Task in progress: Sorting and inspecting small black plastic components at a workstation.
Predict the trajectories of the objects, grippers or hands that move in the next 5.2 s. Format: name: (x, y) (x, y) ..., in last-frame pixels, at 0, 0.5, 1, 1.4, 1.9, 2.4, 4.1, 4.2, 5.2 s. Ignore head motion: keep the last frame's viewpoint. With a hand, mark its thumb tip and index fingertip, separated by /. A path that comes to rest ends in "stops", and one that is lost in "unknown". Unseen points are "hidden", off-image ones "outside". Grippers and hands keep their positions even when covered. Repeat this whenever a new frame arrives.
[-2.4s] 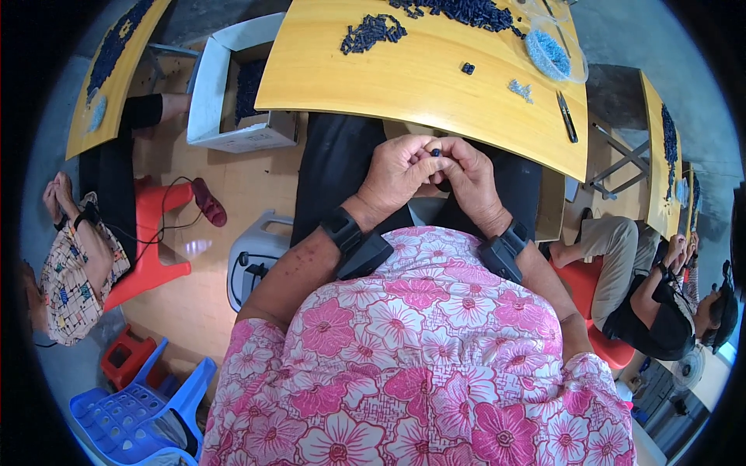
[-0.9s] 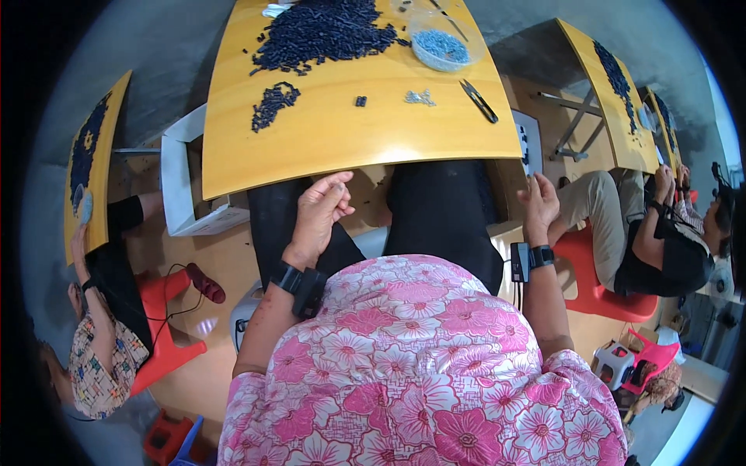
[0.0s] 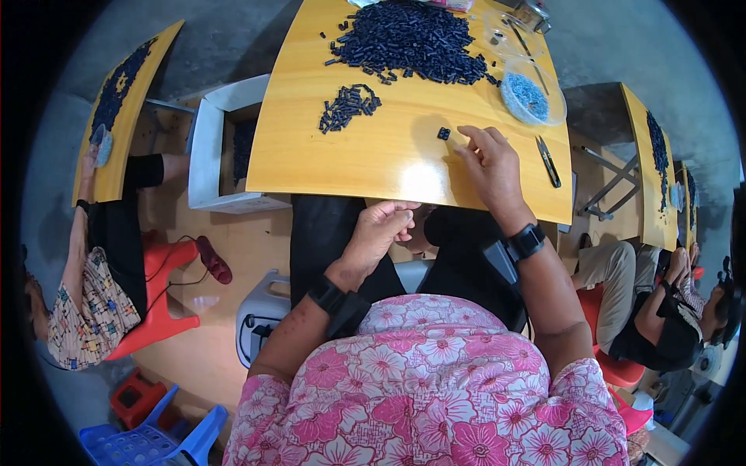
small black plastic sleeve: (446, 134) (445, 134) (454, 158) (423, 216) (418, 221) (421, 215) stops
left hand: (410, 215)/(417, 208) (411, 217)/(419, 209) (414, 217)/(422, 219) stops
right hand: (463, 149)/(465, 133) (453, 149)/(448, 147) (458, 168)/(459, 160) (427, 221)/(425, 211) (421, 231)/(422, 215) (426, 224)/(429, 210) (510, 162)/(510, 158) (510, 163)/(511, 158) (498, 185)/(497, 178)

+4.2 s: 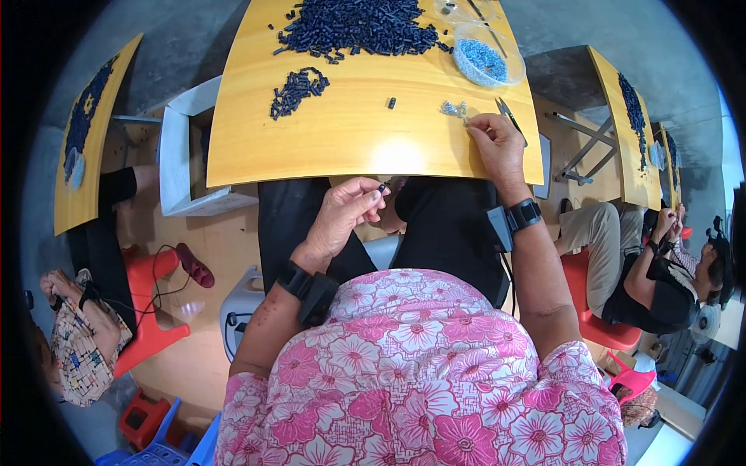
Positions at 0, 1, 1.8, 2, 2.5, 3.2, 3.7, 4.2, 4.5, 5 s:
tiny metal spring: (465, 121) hidden hidden hidden hidden hidden hidden (432, 152) (404, 173) (394, 190)
right hand: (472, 128)/(472, 123) (460, 151)/(459, 144) (465, 152)/(463, 139) (465, 151)/(463, 141) (470, 148)/(463, 137) (469, 148)/(467, 142) (460, 140)/(458, 138) (438, 154)/(438, 133) (415, 170)/(407, 149) (402, 191)/(389, 171)

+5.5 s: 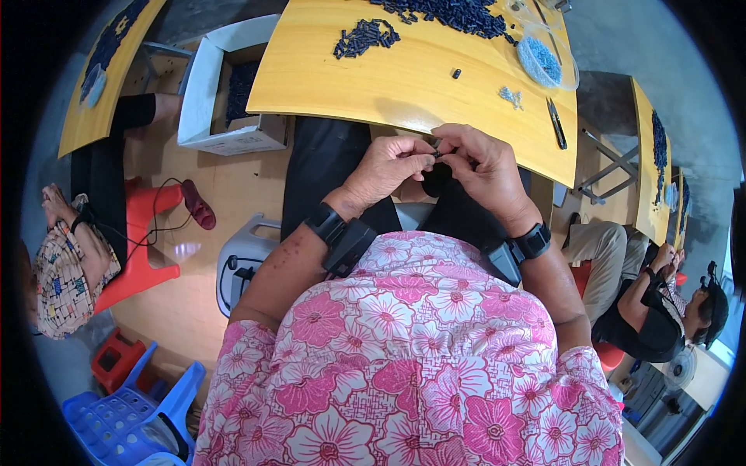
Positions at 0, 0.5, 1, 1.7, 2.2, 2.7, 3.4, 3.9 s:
small black plastic sleeve: (436, 154) (432, 151) (431, 147) (427, 146) hidden hidden (427, 150) (339, 100)
small black plastic insert: hidden hidden hidden hidden hidden (379, 66) (412, 86) (437, 103)
left hand: (430, 160)/(434, 159) (424, 153)/(431, 156) (422, 153)/(429, 151) (426, 152)/(431, 149) (431, 157)/(435, 154) (431, 158)/(436, 155) (428, 156)/(431, 155) (339, 112)/(334, 103)
right hand: (448, 159)/(439, 137) (447, 162)/(439, 148) (443, 159)/(439, 145) (436, 128)/(425, 119) (379, 61)/(377, 54) (388, 68)/(388, 63) (404, 89)/(397, 83) (443, 111)/(436, 99)

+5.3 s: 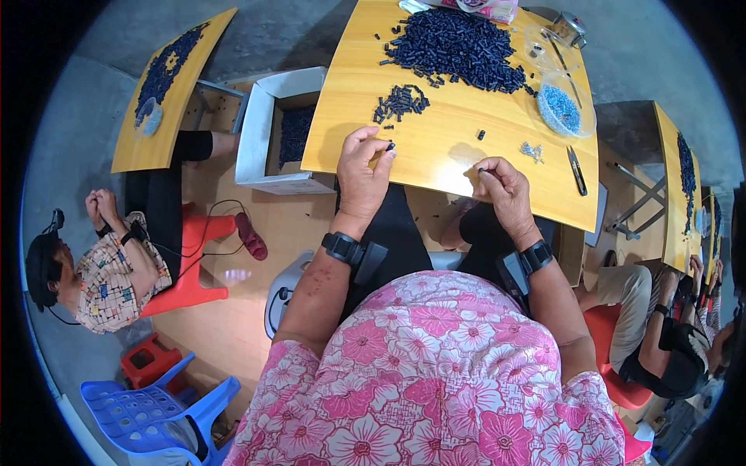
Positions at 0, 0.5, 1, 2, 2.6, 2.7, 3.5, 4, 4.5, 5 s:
small black plastic sleeve: (390, 146) (439, 190) (448, 209) (447, 207) (446, 211) (446, 210) (442, 209) stops
small black plastic insert: (480, 170) (473, 187) (456, 203) (451, 206) (448, 205) (447, 205) (443, 205) stops
left hand: (390, 153)/(387, 146) (431, 197)/(431, 193) (443, 217)/(444, 213) (441, 216)/(442, 212) (443, 218)/(442, 217) (443, 219)/(444, 219) (439, 213)/(444, 215) stops
right hand: (483, 175)/(477, 171) (477, 189)/(470, 183) (464, 199)/(454, 195) (460, 204)/(451, 200) (456, 207)/(448, 206) (453, 208)/(445, 206) (448, 219)/(442, 201) (441, 222)/(440, 199) stops

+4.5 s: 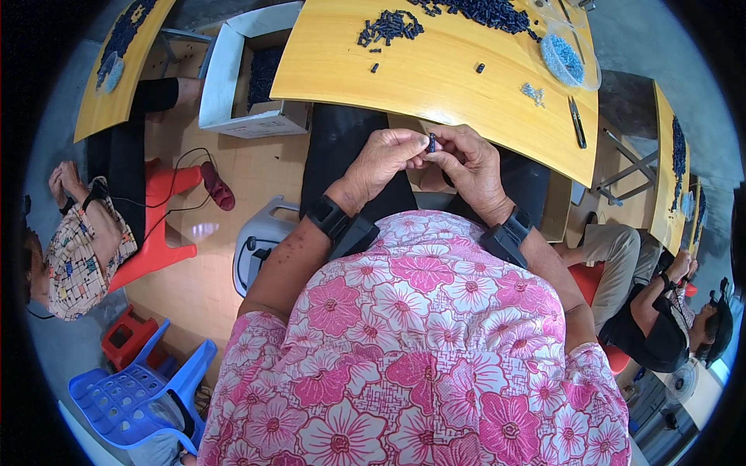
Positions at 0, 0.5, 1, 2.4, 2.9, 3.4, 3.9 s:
left hand: (426, 142)/(435, 149) (429, 147)/(434, 150) (428, 149)/(432, 154) (444, 169)/(443, 139) (446, 171)/(441, 137) (442, 159)/(444, 143) (427, 147)/(432, 153)

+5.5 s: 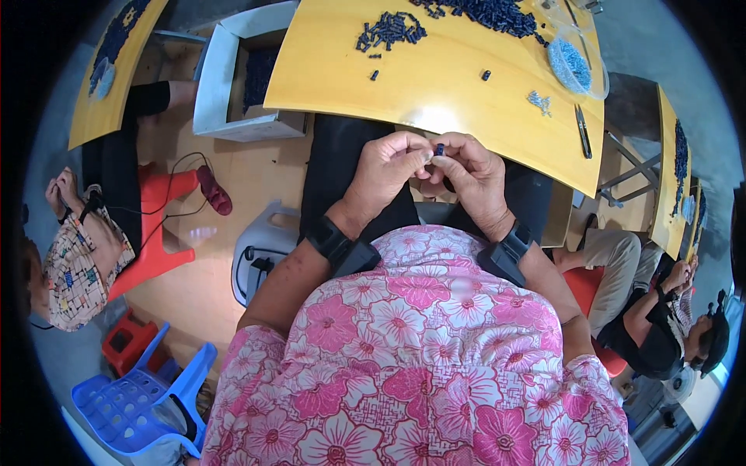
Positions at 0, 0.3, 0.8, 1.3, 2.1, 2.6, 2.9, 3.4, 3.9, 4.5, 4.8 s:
small black plastic sleeve: (439, 151) (449, 142) (458, 125) (446, 109) (446, 111) hidden hidden hidden hidden hidden hidden
small black plastic insert: (441, 146) (450, 139) (449, 123) hidden hidden hidden hidden hidden hidden hidden hidden
left hand: (425, 153)/(435, 145) (440, 157)/(447, 148) (444, 129)/(449, 121) (438, 113)/(438, 103) (442, 115)/(440, 109) (443, 117)/(439, 113) (442, 119)/(439, 113) (444, 121)/(441, 118) stops
right hand: (438, 159)/(433, 147) (446, 152)/(441, 140) (458, 135)/(454, 120) (452, 119)/(451, 107) (457, 113)/(451, 109) (454, 110)/(455, 113) (449, 114)/(454, 113) (449, 120)/(451, 113) stops

